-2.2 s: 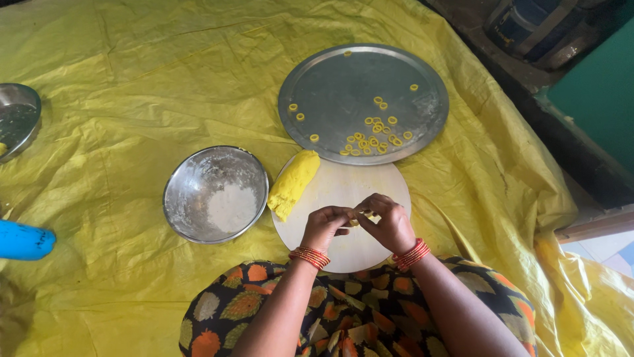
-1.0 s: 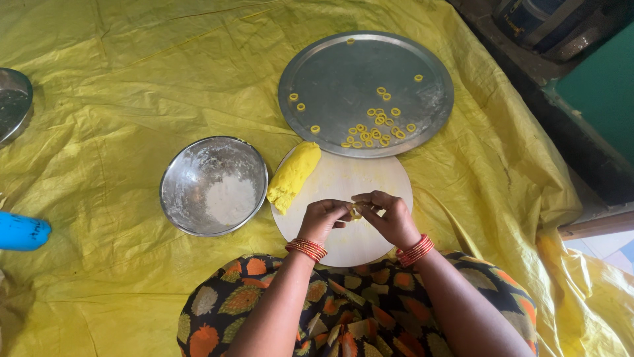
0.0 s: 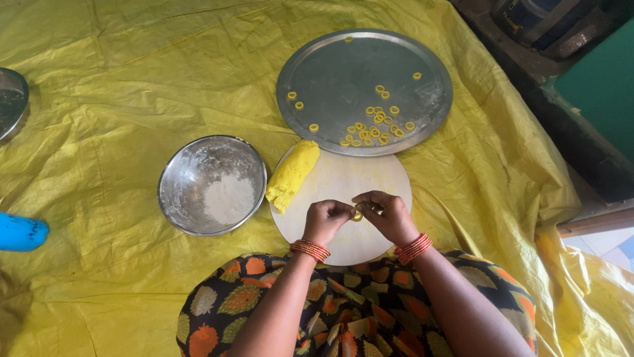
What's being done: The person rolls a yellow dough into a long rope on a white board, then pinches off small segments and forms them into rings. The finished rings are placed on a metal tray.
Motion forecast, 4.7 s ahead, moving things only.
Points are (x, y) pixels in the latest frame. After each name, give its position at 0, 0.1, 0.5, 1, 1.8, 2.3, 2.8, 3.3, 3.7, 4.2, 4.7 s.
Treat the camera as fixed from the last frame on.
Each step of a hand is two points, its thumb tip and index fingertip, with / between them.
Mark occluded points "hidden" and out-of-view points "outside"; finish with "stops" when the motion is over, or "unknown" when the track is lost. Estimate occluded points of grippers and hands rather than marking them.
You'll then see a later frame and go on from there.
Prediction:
thin yellow dough rope: (361, 211) (361, 211) (360, 212) (360, 210) (360, 211) (363, 214) (360, 211) (361, 216) (368, 211) (363, 215) (347, 218)
small yellow dough ring: hidden hidden hidden (354, 211) (352, 213) (349, 209) (351, 209) (327, 204) (328, 204) hidden hidden
left hand: (352, 213)/(351, 212) (350, 208)/(351, 212) (347, 209)/(350, 212) (344, 204)/(349, 208) (347, 207)/(352, 203) (341, 203)/(345, 198) (344, 203)/(346, 199) (337, 202)/(335, 193) (339, 202)/(338, 195) (333, 209)/(334, 200) (322, 209)/(319, 201)
right hand: (361, 209)/(356, 200) (362, 208)/(356, 200) (359, 210)/(355, 204) (358, 214)/(353, 201) (353, 213)/(355, 200) (372, 201)/(363, 192) (358, 211)/(359, 207) (371, 214)/(373, 208) (383, 197)/(380, 193) (365, 220)/(363, 212) (360, 209)/(354, 197)

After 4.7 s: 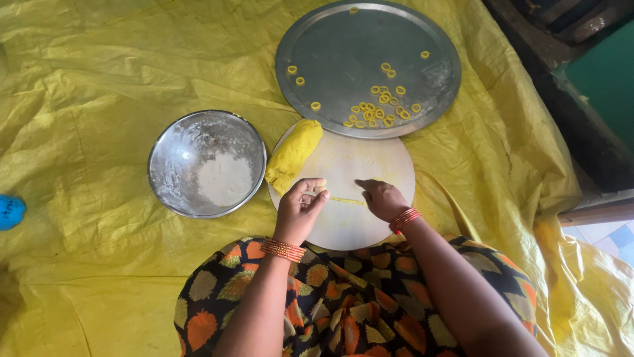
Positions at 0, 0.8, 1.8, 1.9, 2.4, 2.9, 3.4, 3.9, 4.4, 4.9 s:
thin yellow dough rope: (348, 201) (350, 193) (349, 206) (349, 209) (348, 196) (344, 212) (348, 209) (348, 220) (348, 219) (351, 215)
right hand: (362, 192)/(355, 179) (330, 224)/(343, 187) (328, 243)/(337, 206) (329, 253)/(338, 214) (333, 228)/(349, 192) (327, 252)/(335, 214) (317, 242)/(329, 205) (315, 254)/(321, 220) (315, 253)/(319, 220) (314, 242)/(321, 210)

